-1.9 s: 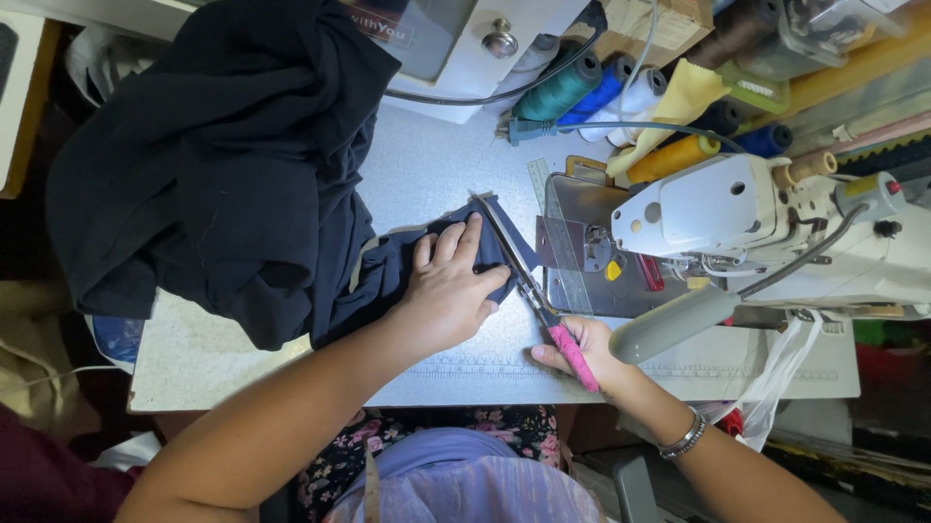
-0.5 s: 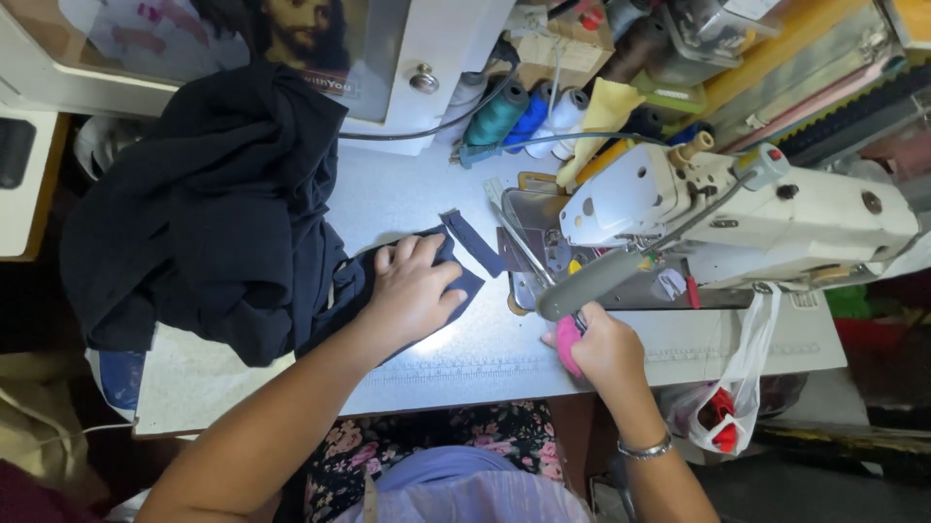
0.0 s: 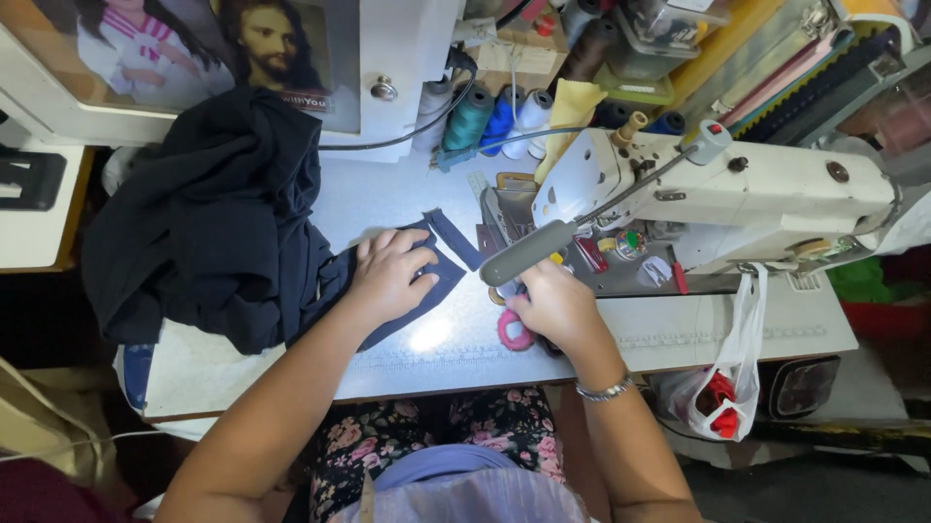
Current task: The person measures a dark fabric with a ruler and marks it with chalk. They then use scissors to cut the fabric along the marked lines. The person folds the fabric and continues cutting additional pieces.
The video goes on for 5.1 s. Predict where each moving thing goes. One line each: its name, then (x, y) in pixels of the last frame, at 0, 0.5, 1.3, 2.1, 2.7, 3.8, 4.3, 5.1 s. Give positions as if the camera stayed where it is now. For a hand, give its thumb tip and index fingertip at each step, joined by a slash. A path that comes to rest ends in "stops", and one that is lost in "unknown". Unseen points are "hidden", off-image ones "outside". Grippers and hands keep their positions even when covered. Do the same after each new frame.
pink-handled scissors: (509, 283) (579, 278) (579, 278) (573, 276) (532, 250) (472, 280) (463, 273) (460, 276)
dark fabric strip: (454, 238) (472, 244) (540, 282) (611, 309) stops
left hand: (430, 278)/(436, 264) (433, 266)/(446, 231) (433, 273)/(447, 246) (414, 263)/(413, 241) (440, 288)/(441, 252) (443, 293)/(429, 241) stops
right hand: (510, 303)/(519, 285) (490, 262)/(477, 262) (574, 287)/(570, 275) (534, 329)/(542, 312) (550, 335)/(574, 325) (536, 383)/(561, 382) (531, 379)/(556, 378) (531, 380)/(565, 375)

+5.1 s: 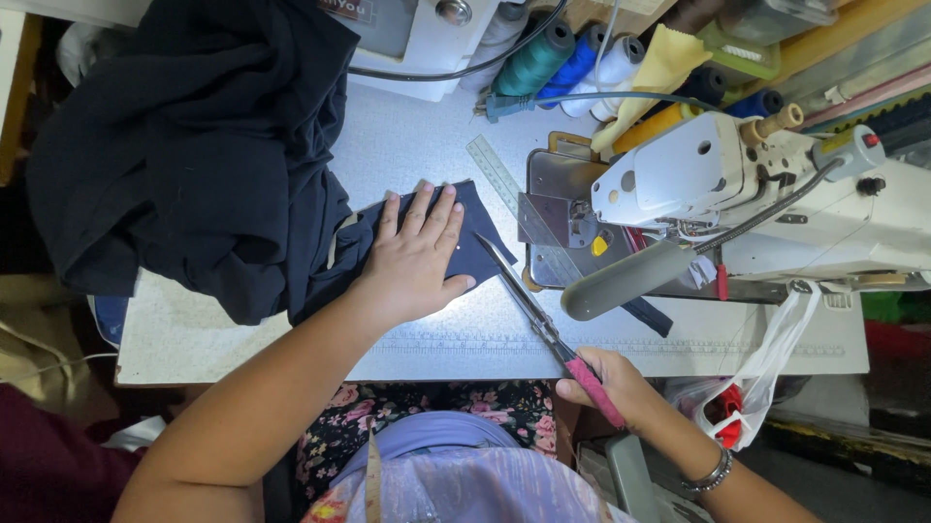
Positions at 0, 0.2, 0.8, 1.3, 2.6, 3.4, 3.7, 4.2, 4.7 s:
pink-handled scissors: (548, 331) (545, 331) (542, 330) (523, 307) (516, 298) (508, 282) stops
right hand: (553, 386)/(591, 384) (552, 387)/(591, 386) (544, 385)/(585, 386) (527, 358)/(551, 366) (513, 347)/(539, 357) (499, 320)/(533, 332) (500, 330)/(536, 337) (500, 335)/(532, 338) (490, 316)/(520, 321)

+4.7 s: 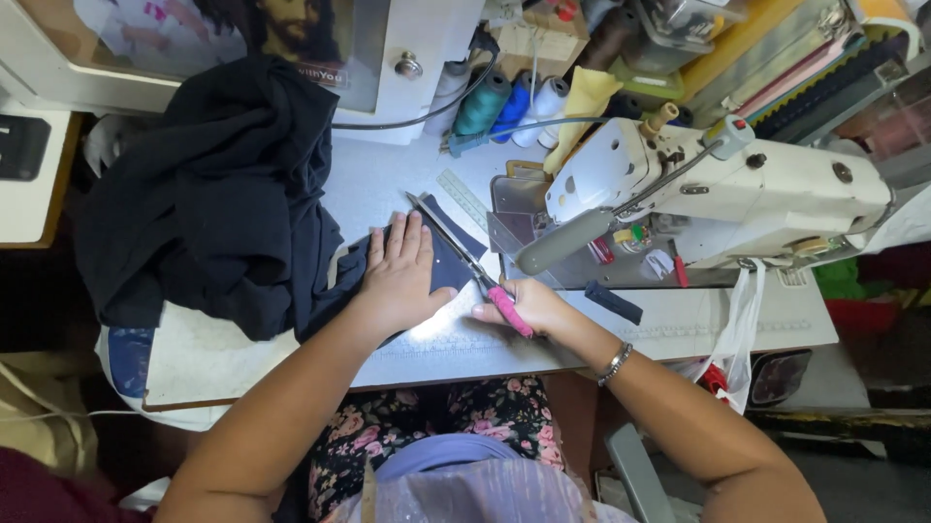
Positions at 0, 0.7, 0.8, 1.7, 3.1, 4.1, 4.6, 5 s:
dark navy trousers: (225, 211) (241, 211) (241, 211) (241, 211) (241, 211) (273, 214) (269, 106) (255, 141)
pink-handled scissors: (482, 278) (532, 290) (548, 302) (668, 311) (658, 297) stops
left hand: (455, 292)/(425, 231) (364, 196)/(361, 165) (359, 196)/(358, 167) (375, 197)/(386, 184) outside (239, 114)/(211, 95) unknown
right hand: (473, 312)/(501, 316) (521, 333)/(550, 330) (543, 360)/(580, 357) (663, 349)/(691, 358) (583, 358)/(583, 349) (353, 355)/(316, 301) (431, 246)/(427, 239) (379, 344)/(377, 320)

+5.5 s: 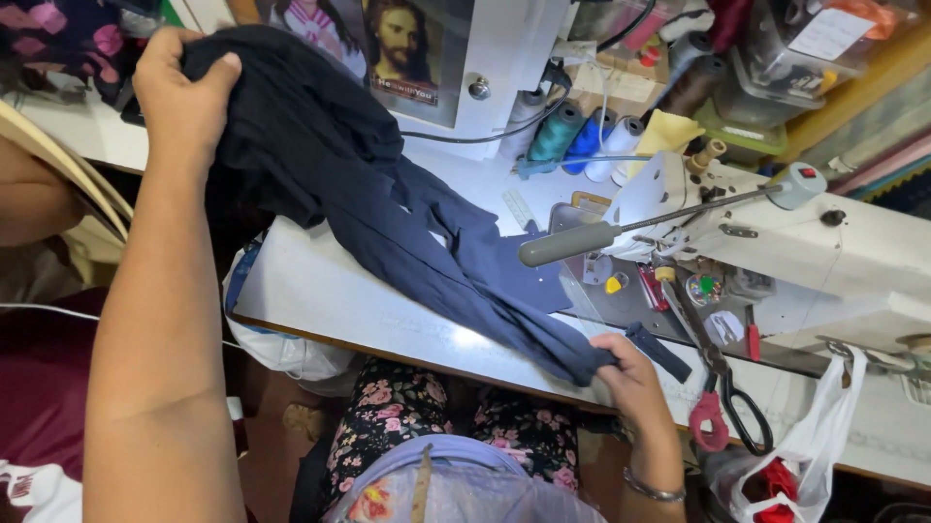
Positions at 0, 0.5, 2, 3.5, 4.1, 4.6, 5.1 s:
dark navy trousers: (342, 167) (343, 210) (366, 224) (403, 227) stops
left hand: (230, 57)/(208, 51) (227, 98)/(216, 68) (477, 326)/(481, 304) (541, 311)/(545, 314) (541, 314)/(543, 318) (535, 340)/(564, 322) (530, 311)/(536, 311)
right hand: (604, 371)/(589, 348) (615, 374)/(610, 364) (524, 332)/(524, 337) (612, 345)/(610, 348) (550, 369)/(551, 371) (569, 333)/(560, 328) (557, 361)/(558, 360)

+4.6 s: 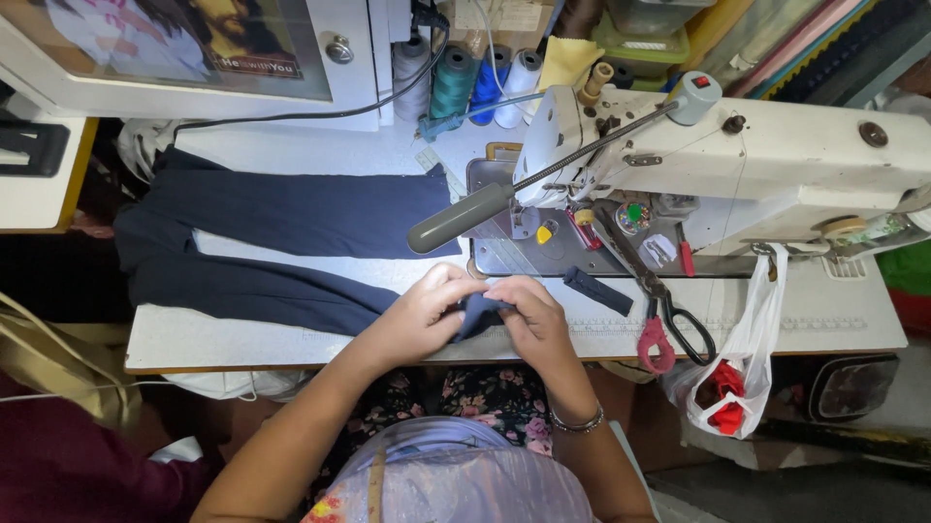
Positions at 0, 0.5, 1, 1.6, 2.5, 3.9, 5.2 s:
dark navy trousers: (284, 225) (284, 227) (283, 225) (272, 228) (251, 223) (256, 230) (267, 233)
left hand: (462, 313)/(487, 287) (453, 283)/(459, 282) (443, 290)/(448, 273) (466, 254)/(464, 224) (414, 199)/(418, 194) (430, 213)/(432, 184) (382, 165)/(380, 156)
right hand: (495, 298)/(485, 295) (489, 329)/(490, 327) (477, 332)/(487, 328) (452, 250)/(451, 241) (451, 229)/(443, 219) (439, 239)/(439, 232) (444, 236)/(450, 228)

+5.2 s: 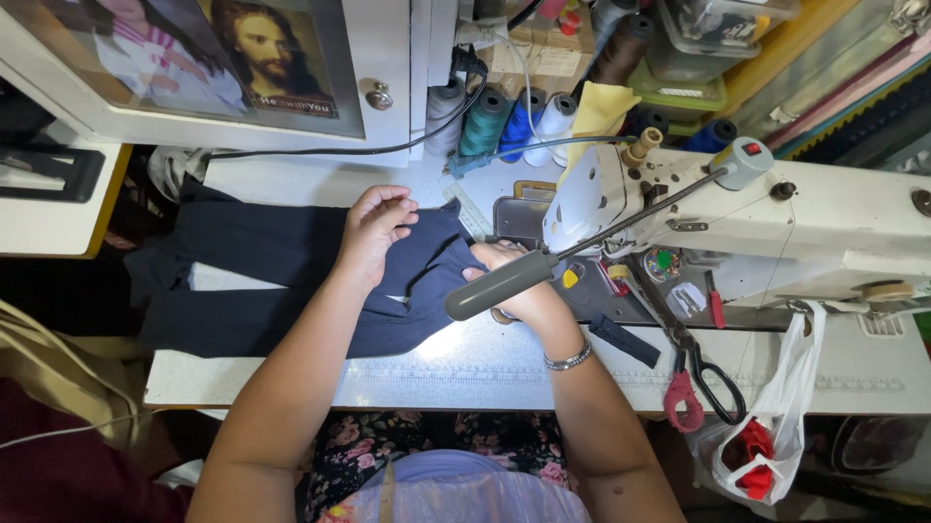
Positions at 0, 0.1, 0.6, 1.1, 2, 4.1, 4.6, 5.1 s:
dark navy trousers: (291, 264) (290, 264) (348, 282) (298, 300) (276, 314) (181, 382) (212, 378) (293, 329)
left hand: (410, 203)/(408, 193) (408, 203)/(406, 193) (326, 216)/(316, 202) (185, 332)/(188, 314) (129, 344)/(133, 332) outside/(190, 511) (153, 413)/(141, 407) (131, 242)/(118, 235)
right hand: (467, 273)/(473, 265) (466, 272)/(473, 260) (497, 283)/(479, 227) (495, 287)/(474, 278) (627, 396)/(624, 387) unknown

